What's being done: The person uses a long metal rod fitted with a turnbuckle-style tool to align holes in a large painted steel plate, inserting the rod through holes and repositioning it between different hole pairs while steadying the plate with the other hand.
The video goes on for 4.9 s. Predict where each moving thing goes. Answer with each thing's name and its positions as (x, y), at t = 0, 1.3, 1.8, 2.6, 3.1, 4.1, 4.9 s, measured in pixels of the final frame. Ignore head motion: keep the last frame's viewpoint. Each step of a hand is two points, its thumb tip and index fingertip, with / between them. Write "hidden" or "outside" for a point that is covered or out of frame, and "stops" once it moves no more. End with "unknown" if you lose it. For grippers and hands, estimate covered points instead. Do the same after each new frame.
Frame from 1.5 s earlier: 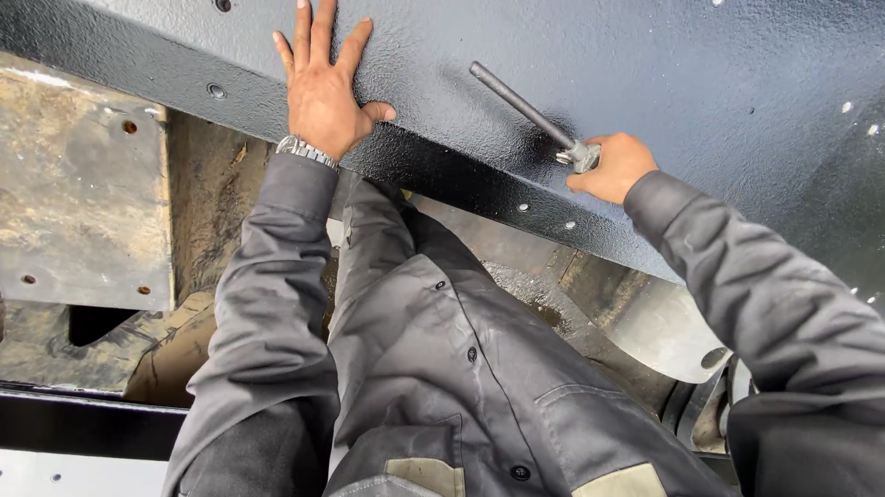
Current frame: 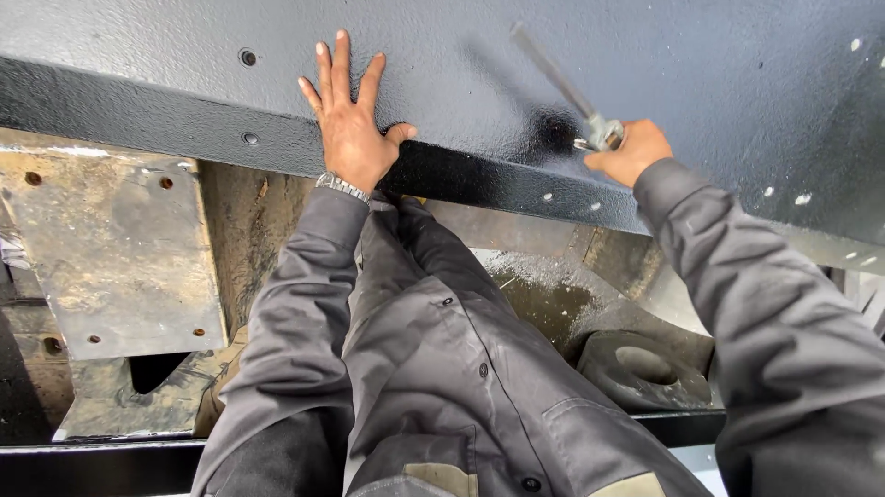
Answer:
metal tap wrench with long handles: (602, 134) (599, 154) (600, 173) (587, 161) (602, 170) (582, 169) (619, 149)
left hand: (415, 136)/(381, 60) (416, 131)/(387, 57) (412, 134)/(386, 57) (412, 127)/(383, 46) (424, 128)/(396, 48) (425, 134)/(405, 65) (426, 123)/(404, 54)
right hand: (587, 166)/(594, 151) (649, 173)/(675, 172) (644, 86)/(653, 86) (648, 178)/(635, 206) (608, 56)/(622, 69) (617, 220)/(626, 221) (559, 171)/(561, 171)

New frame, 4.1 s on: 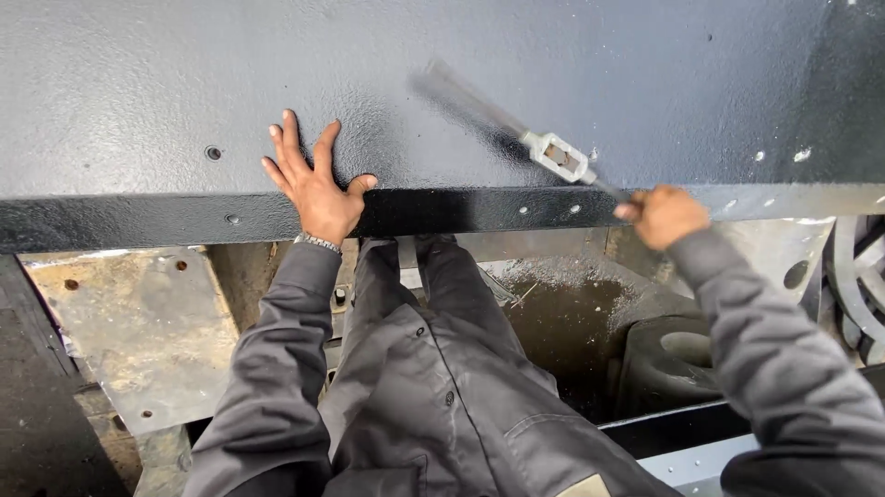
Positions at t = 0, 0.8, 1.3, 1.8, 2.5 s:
metal tap wrench with long handles: (559, 157) (569, 139) (567, 133) (547, 157) (556, 151)
right hand: (607, 202)/(621, 198) (510, 179)/(520, 175) (512, 189)/(519, 184) (550, 170)/(544, 140) (537, 157)/(553, 141)

